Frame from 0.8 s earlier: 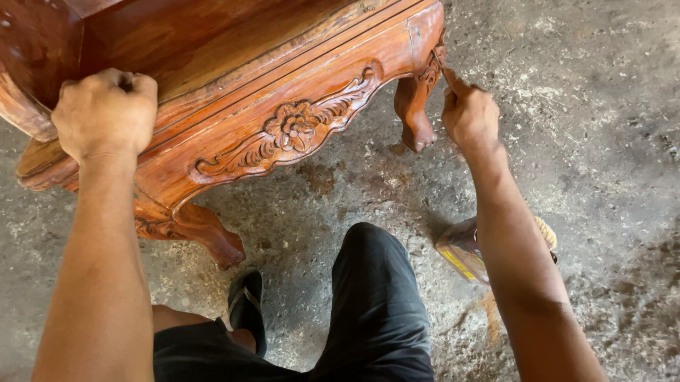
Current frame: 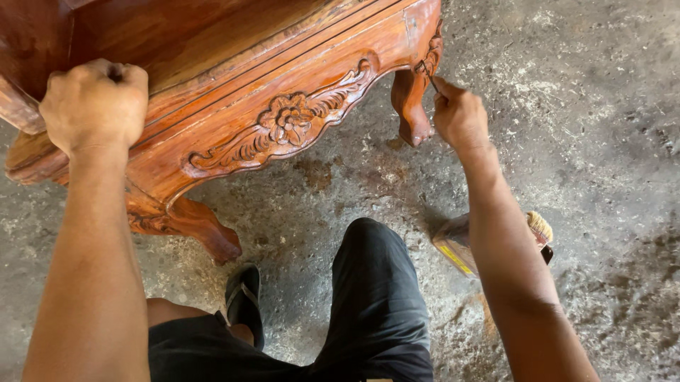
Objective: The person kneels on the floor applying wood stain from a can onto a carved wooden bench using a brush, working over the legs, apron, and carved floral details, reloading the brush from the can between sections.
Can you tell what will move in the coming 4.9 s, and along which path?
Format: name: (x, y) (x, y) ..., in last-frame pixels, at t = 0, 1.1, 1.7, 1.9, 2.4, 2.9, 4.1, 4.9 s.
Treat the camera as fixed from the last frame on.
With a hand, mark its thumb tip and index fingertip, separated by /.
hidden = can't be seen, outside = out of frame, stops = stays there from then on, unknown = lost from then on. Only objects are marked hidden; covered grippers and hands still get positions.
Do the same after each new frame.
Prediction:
wooden-handled scraping knife: (446, 98) (471, 118) (473, 108) (469, 129) (410, 134) (401, 124) (403, 130) (446, 105)
left hand: (123, 68)/(115, 80) (118, 60)/(110, 74) (119, 59)/(109, 73) (120, 64)/(110, 77) (106, 66)/(98, 69) (106, 66)/(99, 70) (101, 64)/(92, 65) (110, 65)/(101, 72)
right hand: (441, 95)/(433, 80) (448, 107)/(440, 84) (456, 89)/(443, 83) (459, 105)/(450, 92) (422, 102)/(412, 91) (417, 89)/(405, 83) (408, 100)/(402, 90) (441, 100)/(436, 81)

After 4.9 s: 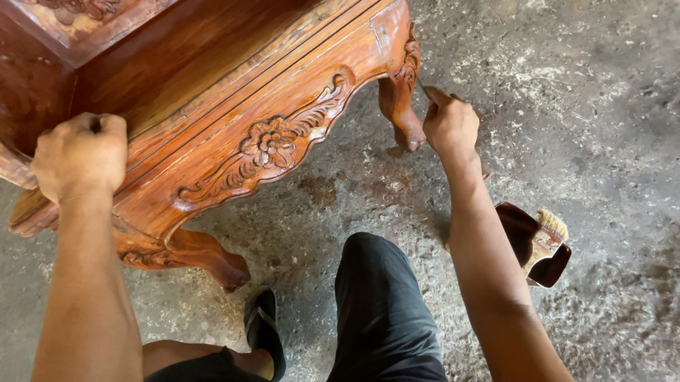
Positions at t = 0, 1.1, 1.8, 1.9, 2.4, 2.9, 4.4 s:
wooden-handled scraping knife: (438, 108) (453, 125) (437, 110) (437, 110) (437, 109) hidden (424, 193)
right hand: (432, 103)/(424, 86) (436, 102)/(427, 77) (432, 103)/(429, 78) (432, 99)/(430, 75) (434, 101)/(429, 75) (437, 97)/(430, 77) (429, 162)/(425, 153)

